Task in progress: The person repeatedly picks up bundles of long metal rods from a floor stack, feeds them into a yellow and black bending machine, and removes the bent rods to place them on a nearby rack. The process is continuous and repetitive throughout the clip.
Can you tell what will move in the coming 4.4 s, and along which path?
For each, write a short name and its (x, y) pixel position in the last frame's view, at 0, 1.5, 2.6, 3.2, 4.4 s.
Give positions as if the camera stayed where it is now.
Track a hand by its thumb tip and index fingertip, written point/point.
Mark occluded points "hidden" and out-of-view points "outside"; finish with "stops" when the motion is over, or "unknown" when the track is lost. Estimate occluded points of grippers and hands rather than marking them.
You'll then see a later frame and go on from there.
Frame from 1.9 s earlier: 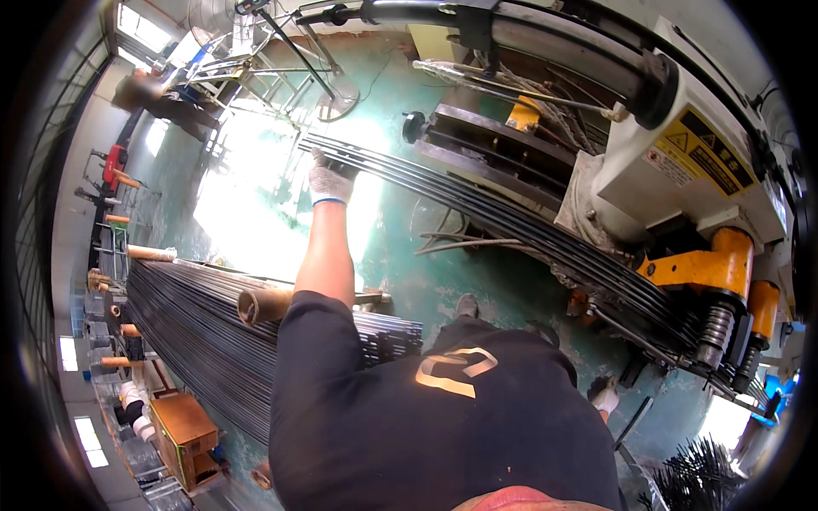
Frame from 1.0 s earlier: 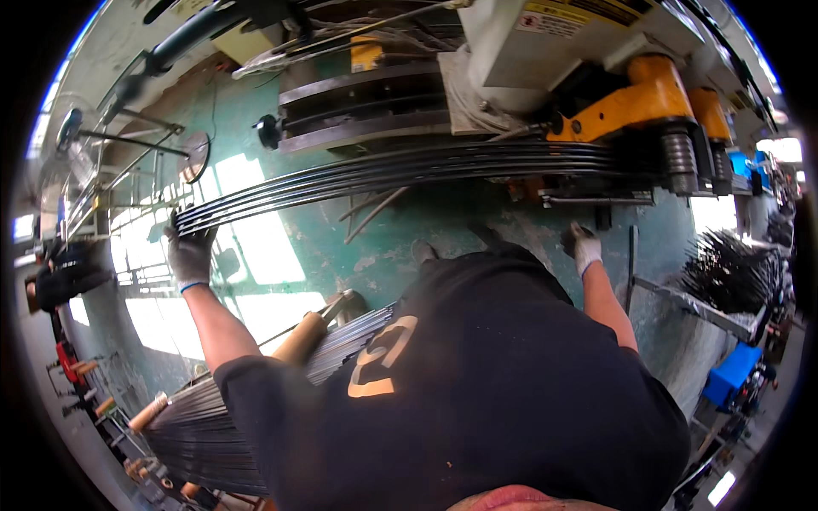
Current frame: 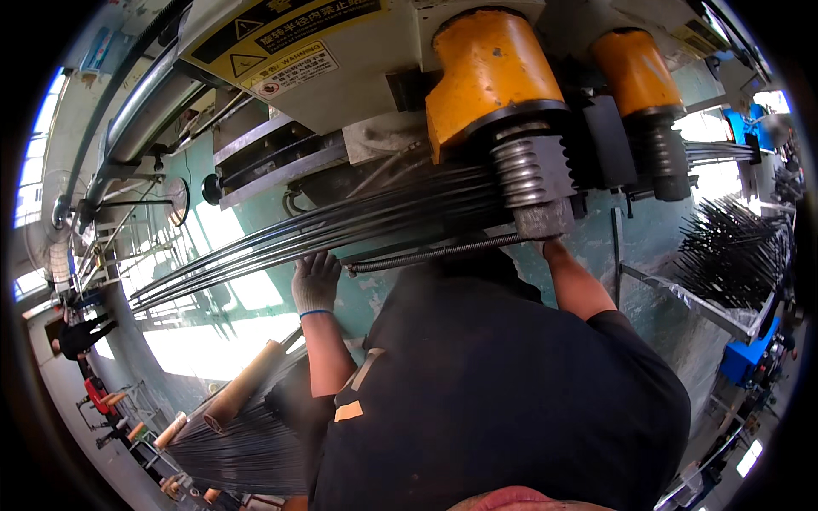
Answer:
bundle of black metal rods: (428, 204) (558, 171) (504, 175) (510, 151) (487, 153)
left hand: (320, 262)/(324, 253) (120, 265)/(133, 231) unknown
right hand: (522, 220)/(527, 221) (612, 145)/(605, 133) (613, 143)/(613, 127) (606, 137)/(610, 124) (586, 141)/(582, 127)

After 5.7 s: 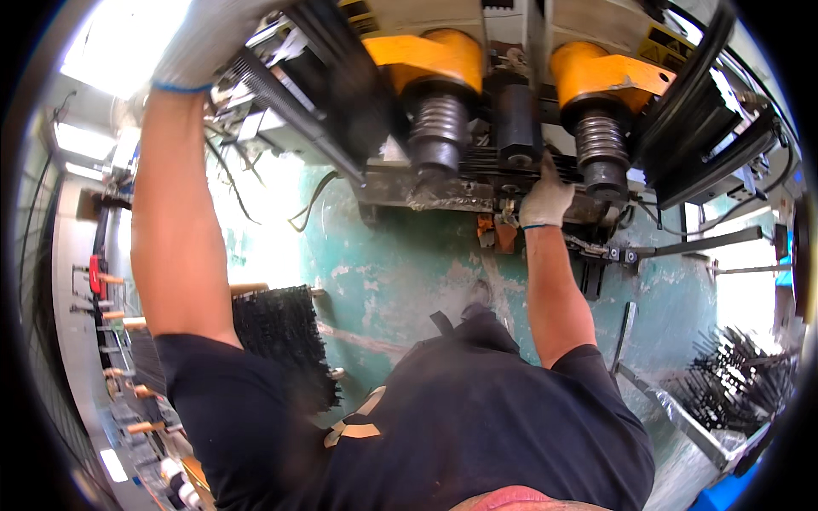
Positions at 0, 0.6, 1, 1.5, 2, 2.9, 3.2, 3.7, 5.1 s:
bundle of black metal rods: (483, 164) (382, 367) (344, 476) outside outside hidden hidden hidden hidden
bundle of black metal rods: hidden hidden hidden hidden hidden hidden hidden (216, 395) (345, 351)
left hand: outside (219, 448)/(207, 441) outside outside outside (297, 498)/(297, 495) (279, 481)/(279, 478) (260, 453)/(260, 449) (232, 346)/(234, 334)
right hand: (546, 160)/(555, 147) (452, 253)/(454, 232) (289, 380)/(289, 368) outside outside (243, 411)/(242, 396) (235, 406)/(238, 392) (233, 405)/(238, 394) (508, 327)/(498, 311)

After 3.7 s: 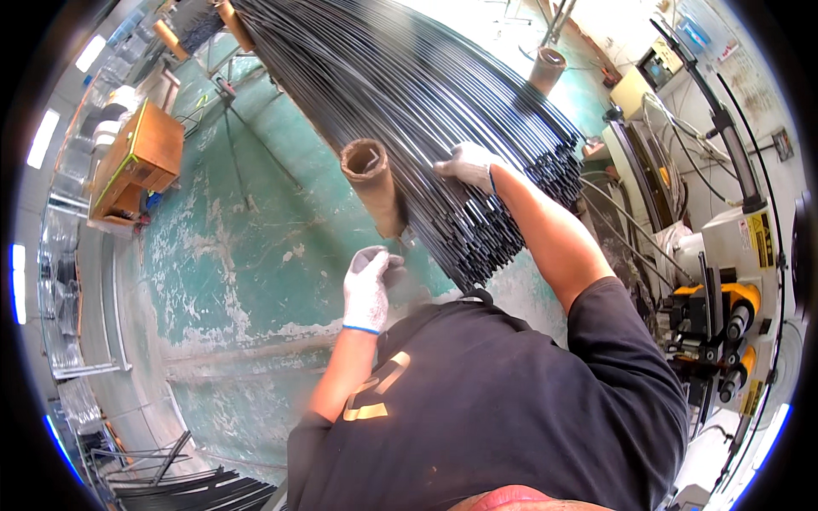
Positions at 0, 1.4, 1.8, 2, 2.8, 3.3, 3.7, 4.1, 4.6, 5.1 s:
bundle of black metal rods: (428, 134) (653, 325) (690, 320) (700, 311) (702, 293) (696, 293) (695, 290) (673, 255) (722, 170) (724, 188)
left hand: (381, 253)/(383, 249) (673, 239)/(671, 231) (699, 166)/(701, 170) (689, 156)/(690, 163) (698, 194)/(701, 204) (696, 207)/(697, 216) (694, 195)/(696, 203) (696, 190)/(698, 200) (609, 47)/(611, 58) (609, 49)/(611, 60)
right hand: (439, 173)/(457, 176) (662, 395)/(663, 383) (686, 399)/(685, 397) (704, 391)/(702, 387) (705, 372)/(704, 365) (706, 376)/(702, 369) (692, 380)/(687, 374) (672, 375)/(664, 377) (626, 363)/(621, 362) (629, 366)/(625, 365)

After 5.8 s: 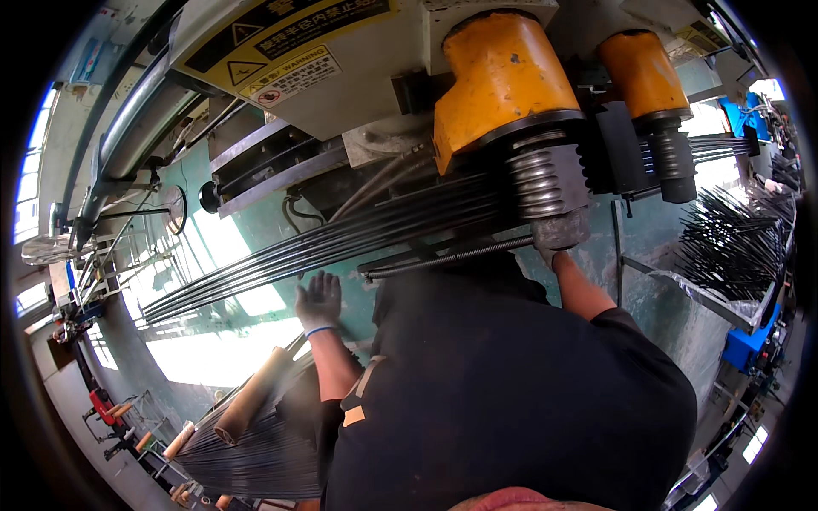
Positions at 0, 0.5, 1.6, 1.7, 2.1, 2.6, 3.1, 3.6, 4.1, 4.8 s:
bundle of black metal rods: (435, 211) (435, 211) (554, 169) (561, 167) (593, 189) (559, 194) (563, 176) (549, 169) (556, 175) (529, 174)
left hand: (292, 286)/(309, 273) (321, 249)/(332, 240) (196, 280)/(205, 243) (161, 282)/(170, 244) unknown
right hand: (531, 231)/(535, 222) (540, 253)/(538, 258) (616, 159)/(599, 142) (618, 153)/(600, 138) (620, 141)/(611, 126) (619, 145)/(614, 133) (621, 145)/(616, 133) (607, 141)/(607, 129) (598, 147)/(610, 132) (590, 143)/(590, 132)

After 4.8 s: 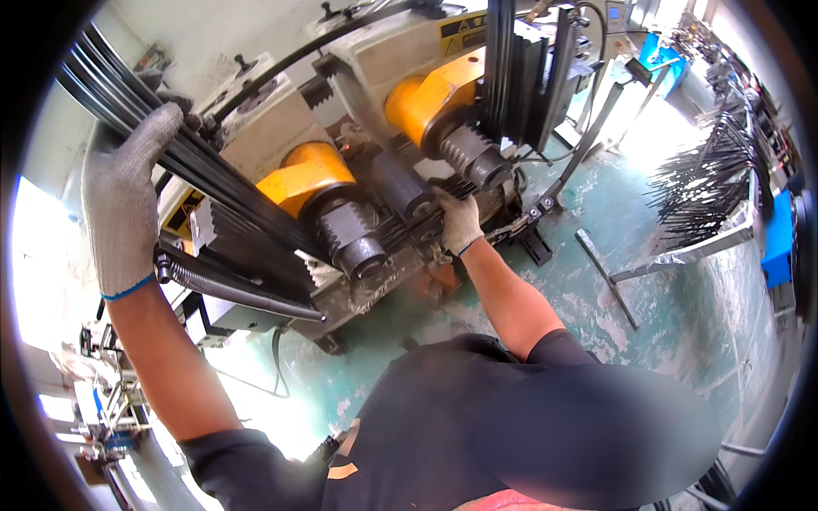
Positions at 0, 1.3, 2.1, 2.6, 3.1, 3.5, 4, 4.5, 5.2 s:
bundle of black metal rods: (300, 239) (398, 252) outside hidden hidden hidden hidden hidden hidden
left hand: (163, 108)/(169, 99) (141, 209)/(137, 178) outside unknown
right hand: (436, 193)/(433, 185) (443, 217)/(439, 190) (350, 489)/(343, 483) unknown

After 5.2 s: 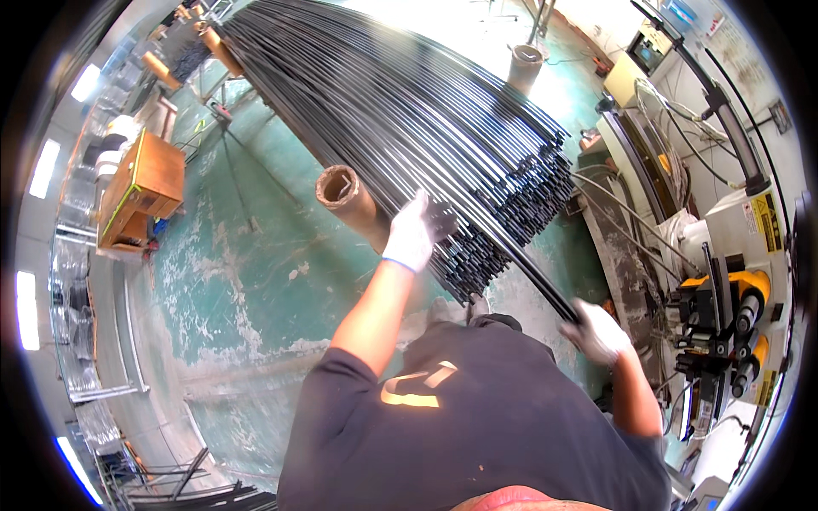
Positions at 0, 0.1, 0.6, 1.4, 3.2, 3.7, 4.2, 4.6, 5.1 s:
bundle of black metal rods: (435, 194) (431, 206) (537, 268) (710, 322) (713, 287) (703, 284) (695, 217) (662, 204) (664, 198)
left hand: (420, 190)/(433, 196) (414, 173)/(430, 175) (510, 189)/(510, 189) (714, 161)/(715, 160) (700, 197)/(702, 207) (704, 206)/(705, 214) (670, 130)/(676, 142) (585, 35)/(588, 46) (586, 36)/(593, 46)
right hand: (562, 330)/(575, 320) (598, 385)/(608, 370) (622, 406)/(625, 399) (692, 405)/(691, 400) (718, 368)/(713, 365) (683, 380)/(685, 377) (663, 373)/(659, 372) (624, 372)/(617, 363) (631, 363)/(625, 360)

